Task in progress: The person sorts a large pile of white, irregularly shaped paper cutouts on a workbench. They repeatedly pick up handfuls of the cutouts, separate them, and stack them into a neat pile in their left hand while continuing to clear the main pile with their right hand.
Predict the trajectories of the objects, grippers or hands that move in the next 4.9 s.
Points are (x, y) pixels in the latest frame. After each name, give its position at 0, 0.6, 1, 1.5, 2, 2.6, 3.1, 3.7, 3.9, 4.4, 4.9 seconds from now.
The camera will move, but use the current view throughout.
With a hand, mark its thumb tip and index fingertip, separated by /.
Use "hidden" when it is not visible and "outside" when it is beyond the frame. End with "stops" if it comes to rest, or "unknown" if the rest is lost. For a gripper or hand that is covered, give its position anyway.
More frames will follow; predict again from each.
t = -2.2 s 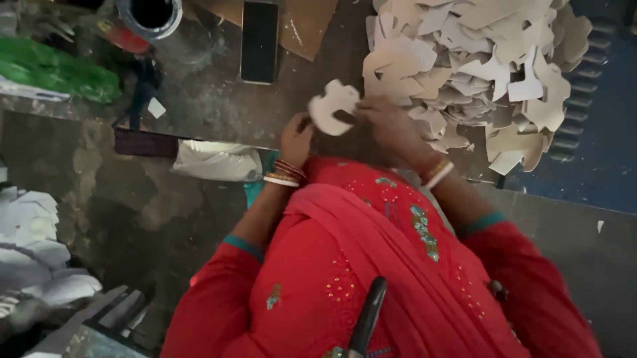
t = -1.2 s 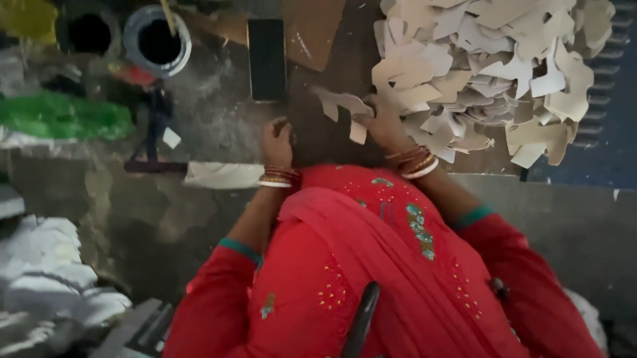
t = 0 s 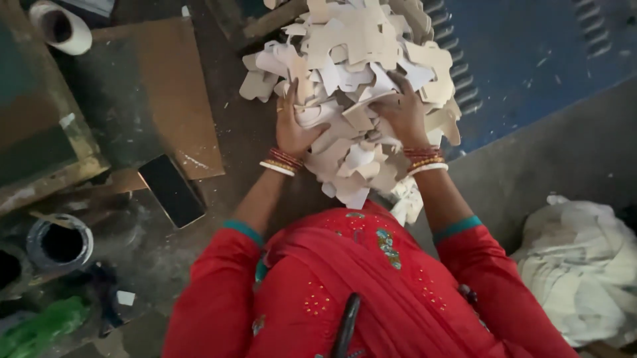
large pile of paper cutouts: (353, 89) (423, 45) (422, 65) (376, 81) (329, 120) (279, 135) stops
H-shaped paper cutout: hidden hidden hidden hidden (337, 165) (272, 188) stops
stack of white paper cutouts: hidden hidden hidden hidden hidden (260, 128) (264, 128) (195, 194) (201, 194) (208, 189) (207, 188)
white paper cutout: hidden hidden hidden hidden hidden hidden hidden (253, 122) (268, 112) (237, 155) (237, 155)
left hand: (328, 127)/(295, 80) (418, 97)/(425, 50) (384, 49)/outside (303, 92)/(278, 60) (248, 123)/(214, 100) (234, 191)/(234, 186) (245, 193)/(246, 187) (222, 196)/(223, 186) (233, 197)/(225, 186) (227, 195)/(235, 188) (229, 198)/(234, 189)
right hand: (373, 105)/(391, 72) (497, 68)/(506, 50) (511, 78)/(528, 47) (407, 159)/(399, 159) (349, 153)/(356, 151) (310, 148)/(309, 140) (294, 135)/(288, 128) (254, 117)/(244, 95) (274, 104)/(280, 94) (358, 88)/(358, 84) (338, 137)/(345, 125)

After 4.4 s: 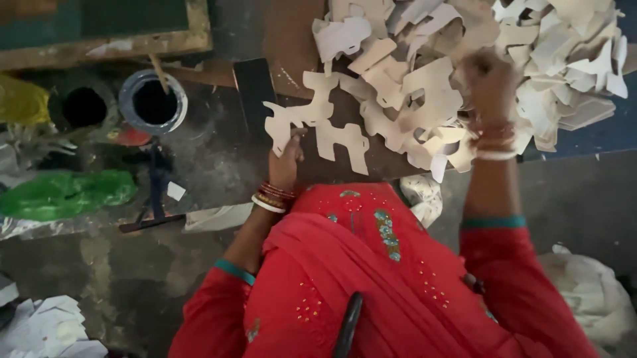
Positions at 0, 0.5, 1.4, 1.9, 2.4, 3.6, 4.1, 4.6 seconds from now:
stack of white paper cutouts: (280, 125) (280, 125) (254, 145) (284, 136) (330, 125) (290, 114) stops
white paper cutout: hidden hidden (436, 101) (436, 101) (438, 89) hidden hidden hidden
white paper cutout: hidden hidden hidden hidden hidden (370, 134) (343, 139) (343, 139)
left hand: (296, 137)/(305, 132) (297, 141)/(304, 133) (273, 155)/(280, 146) (299, 148)/(307, 141) (352, 147)/(351, 134) (300, 126)/(311, 121) (304, 131)/(312, 134) (298, 128)/(309, 125)
right hand: (471, 63)/(472, 58) (427, 109)/(439, 99) (352, 74)/(356, 65) (347, 133)/(345, 116) (441, 109)/(452, 96) (398, 138)/(390, 131) (415, 121)/(410, 112) (419, 123)/(429, 107)

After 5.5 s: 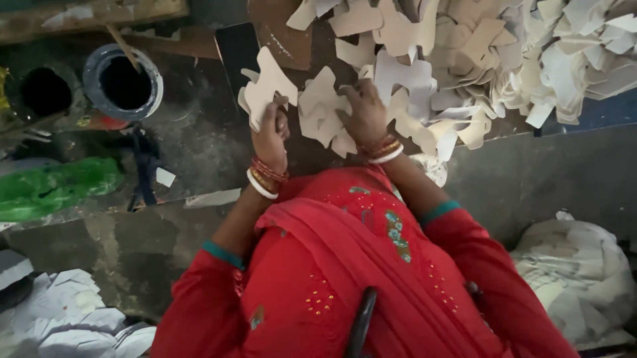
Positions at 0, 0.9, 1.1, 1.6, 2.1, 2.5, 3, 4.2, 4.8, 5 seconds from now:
stack of white paper cutouts: (266, 89) (306, 83) (291, 85) (287, 79) (234, 100) (228, 82) (331, 87) (285, 71) (260, 77) (257, 73)
white paper cutout: hidden (382, 102) (382, 102) (378, 107) (311, 109) (311, 109) hidden hidden hidden hidden
white paper cutout: hidden hidden hidden hidden (352, 17) (351, 10) (344, 68) hidden hidden hidden
white paper cutout: hidden hidden hidden hidden hidden hidden hidden hidden (376, 69) (391, 67)
left hand: (270, 108)/(286, 103) (315, 107)/(321, 106) (301, 102)/(309, 107) (298, 98)/(305, 101) (249, 116)/(255, 116) (246, 98)/(250, 95) (320, 116)/(343, 76) (294, 90)/(303, 99) (271, 97)/(276, 99) (271, 93)/(275, 96)
right hand: (338, 109)/(341, 89) (423, 57)/(421, 57) (416, 58)/(408, 48) (405, 116)/(399, 104) (359, 41)/(365, 34) (364, 39)/(377, 13) (363, 52)/(363, 48) (414, 72)/(415, 68) (387, 92)/(391, 87) (401, 99)/(404, 75)

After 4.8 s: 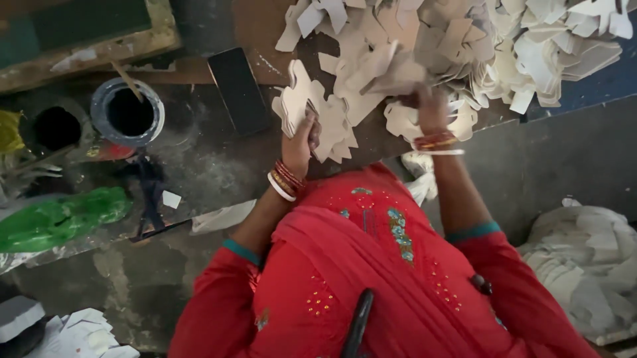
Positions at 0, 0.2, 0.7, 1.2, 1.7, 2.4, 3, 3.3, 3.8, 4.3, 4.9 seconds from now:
stack of white paper cutouts: (298, 98) (294, 95) (293, 79) (340, 125) (298, 94) (314, 80) (335, 87) (333, 87) (356, 91) (329, 99) (262, 95)
white paper cutout: (398, 74) (418, 70) (393, 106) (349, 108) hidden hidden hidden hidden hidden hidden hidden
white paper cutout: hidden hidden hidden hidden hidden (350, 84) (359, 65) (357, 64) (363, 75) hidden hidden
left hand: (310, 115)/(314, 117) (310, 111)/(313, 114) (308, 97)/(317, 99) (348, 136)/(354, 121) (308, 108)/(312, 111) (335, 92)/(335, 76) (352, 107)/(344, 87) (347, 116)/(346, 100) (350, 129)/(351, 78) (340, 128)/(345, 122) (276, 110)/(279, 121)
right hand: (412, 94)/(415, 89) (432, 99)/(432, 76) (430, 111)/(409, 89) (385, 94)/(378, 89) (385, 32)/(383, 24) (368, 112)/(356, 78) (369, 83)/(377, 63) (362, 87)/(365, 66) (377, 78)/(377, 71) (350, 88)/(352, 84) (370, 11)/outside

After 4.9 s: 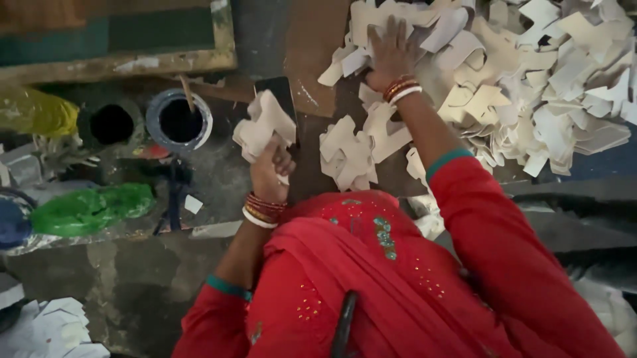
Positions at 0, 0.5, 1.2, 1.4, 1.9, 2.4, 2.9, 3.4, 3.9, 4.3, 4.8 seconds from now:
stack of white paper cutouts: (265, 127) (272, 125) (298, 119) (285, 120) (243, 126) (249, 111) (248, 113) (301, 111) (324, 124) (323, 122) (273, 115)
white paper cutout: hidden hidden hidden hidden hidden (410, 90) (347, 96) (349, 160) (340, 120) hidden hidden
left hand: (275, 142)/(277, 151) (286, 139)/(286, 138) (305, 136)/(309, 140) (295, 140)/(297, 141) (254, 144)/(256, 149) (263, 132)/(266, 131) (270, 133)/(268, 129) (310, 149)/(312, 131) (340, 161)/(340, 143) (336, 152)/(335, 144) (292, 140)/(290, 136)

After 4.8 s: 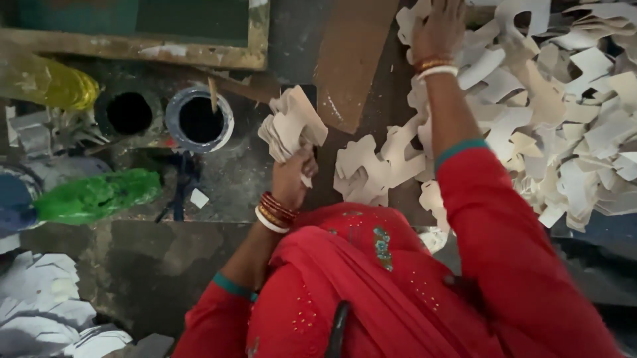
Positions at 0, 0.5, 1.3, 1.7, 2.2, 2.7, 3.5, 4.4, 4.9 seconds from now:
stack of white paper cutouts: (293, 124) (313, 101) (333, 141) (325, 139) (298, 133) (288, 133) (287, 124) (301, 118) (288, 118)
white paper cutout: (413, 22) (384, 99) (343, 136) hidden hidden hidden hidden hidden hidden
left hand: (307, 151)/(305, 147) (330, 141)/(326, 115) (340, 179)/(348, 166) (329, 160)/(329, 166) (308, 153)/(309, 154) (300, 153)/(300, 153) (300, 149)/(297, 145) (315, 144)/(312, 141) (304, 144)/(302, 143)
right hand: (422, 20)/outside (393, 105)/(404, 66) (357, 141)/(348, 121) (401, 126)/(406, 116) (429, 137)/(437, 134) (377, 174)/(377, 167) (451, 96)/(469, 79) (449, 120)/(460, 110) (377, 146)/(378, 130)

